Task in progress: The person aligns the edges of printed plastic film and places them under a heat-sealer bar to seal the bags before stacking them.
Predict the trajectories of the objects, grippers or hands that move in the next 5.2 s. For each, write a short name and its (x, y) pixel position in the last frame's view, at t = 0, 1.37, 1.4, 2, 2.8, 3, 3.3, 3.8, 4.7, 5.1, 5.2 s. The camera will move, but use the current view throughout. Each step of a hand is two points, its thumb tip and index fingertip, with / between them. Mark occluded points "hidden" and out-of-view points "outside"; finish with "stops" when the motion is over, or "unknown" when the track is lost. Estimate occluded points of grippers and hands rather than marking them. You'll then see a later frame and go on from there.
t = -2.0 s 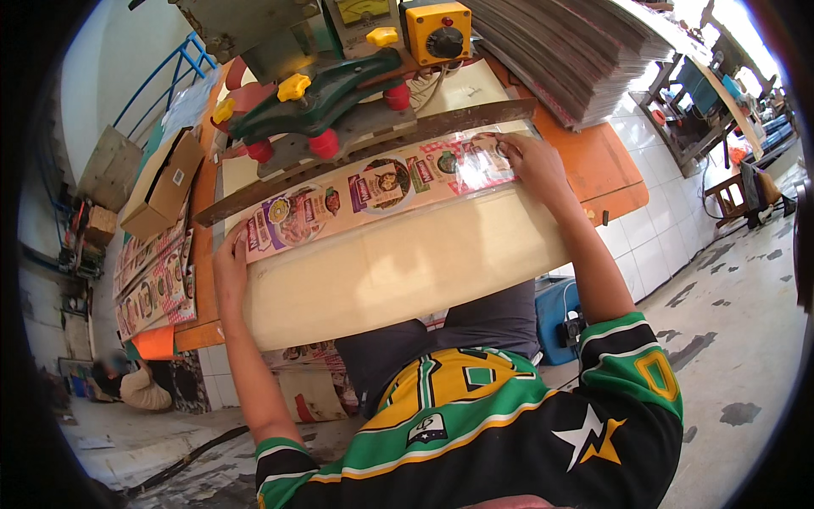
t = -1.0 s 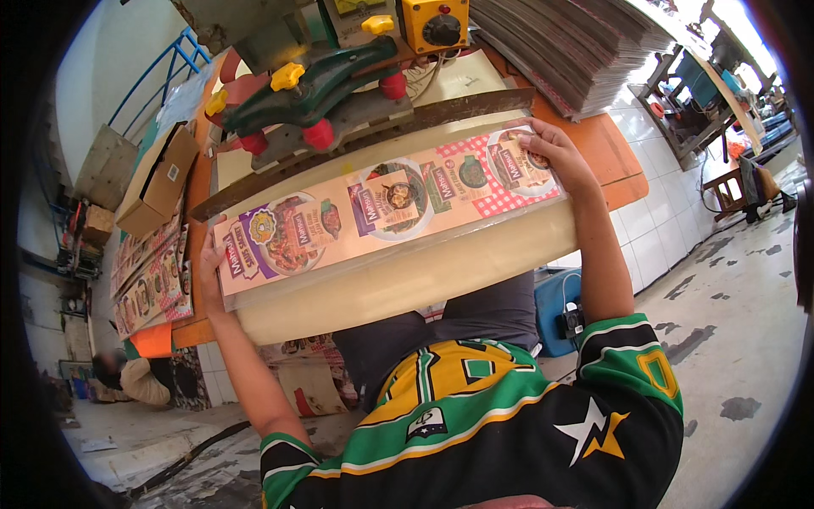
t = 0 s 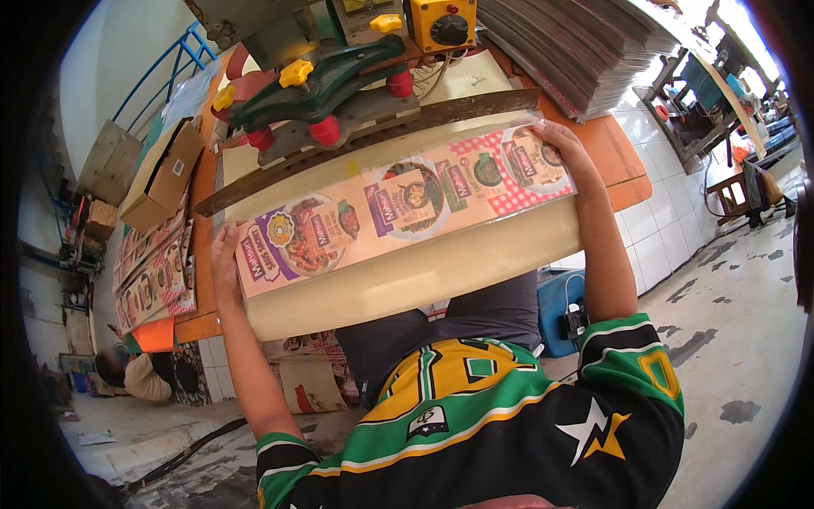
printed plastic film bag strip: (402, 204) (403, 211) (404, 211) (388, 203) (388, 189) (389, 191) (385, 186) (383, 178) (371, 182) stops
left hand: (233, 227)/(241, 223) (230, 229)/(240, 233) (230, 229)/(240, 233) (216, 232)/(226, 231) (242, 229)/(233, 213) (244, 226)/(241, 215) (244, 222)/(243, 211) (243, 212)/(242, 207) stops
right hand: (537, 129)/(518, 125) (535, 133)/(523, 137) (535, 132)/(522, 136) (535, 136)/(521, 143) (514, 135)/(516, 136) (513, 141)/(515, 134) (508, 137)/(506, 128) (506, 130)/(506, 126) stops

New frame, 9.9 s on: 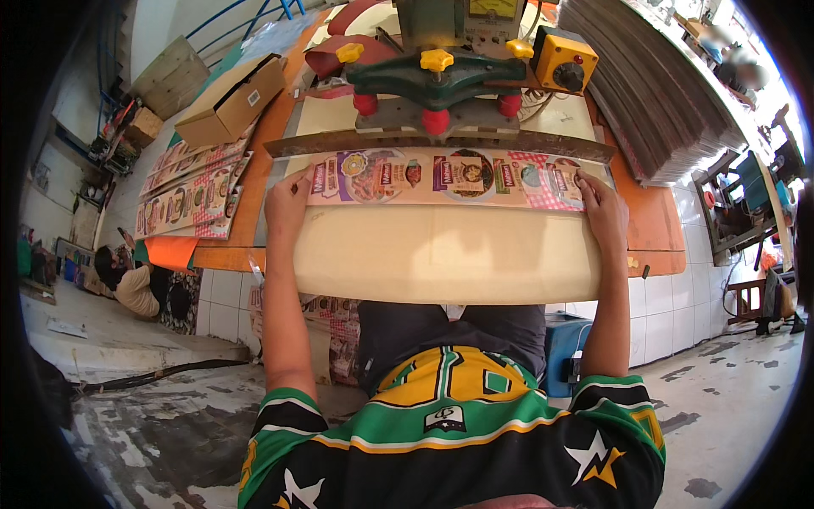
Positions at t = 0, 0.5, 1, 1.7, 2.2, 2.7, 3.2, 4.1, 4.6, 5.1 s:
left hand: (311, 173)/(309, 167) (312, 172)/(309, 168) (312, 171)/(310, 166) (311, 172)/(309, 166) (312, 171)/(309, 166) (310, 171)/(307, 167) (308, 180)/(307, 172) (320, 207)/(312, 187) stops

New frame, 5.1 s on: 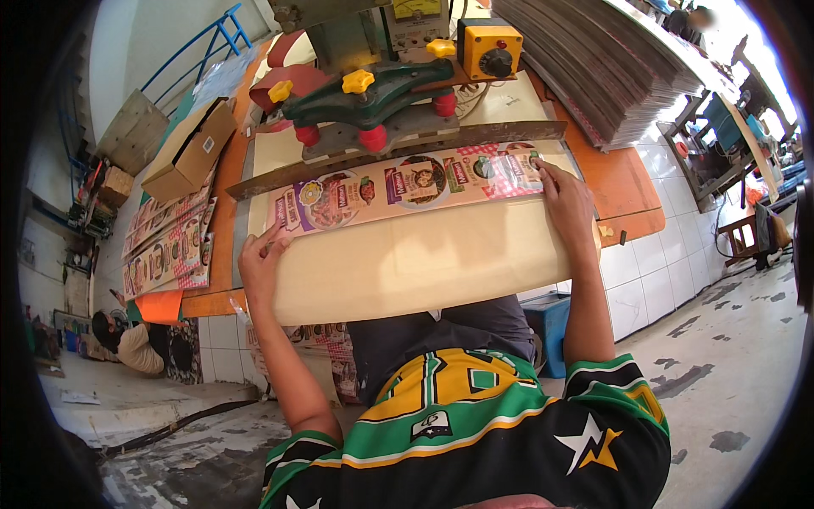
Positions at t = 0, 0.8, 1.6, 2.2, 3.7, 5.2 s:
left hand: (287, 240)/(276, 222) (288, 241)/(276, 222) (289, 240)/(275, 222) (289, 241)/(275, 223) (289, 240)/(276, 222) (277, 207)/(277, 192)

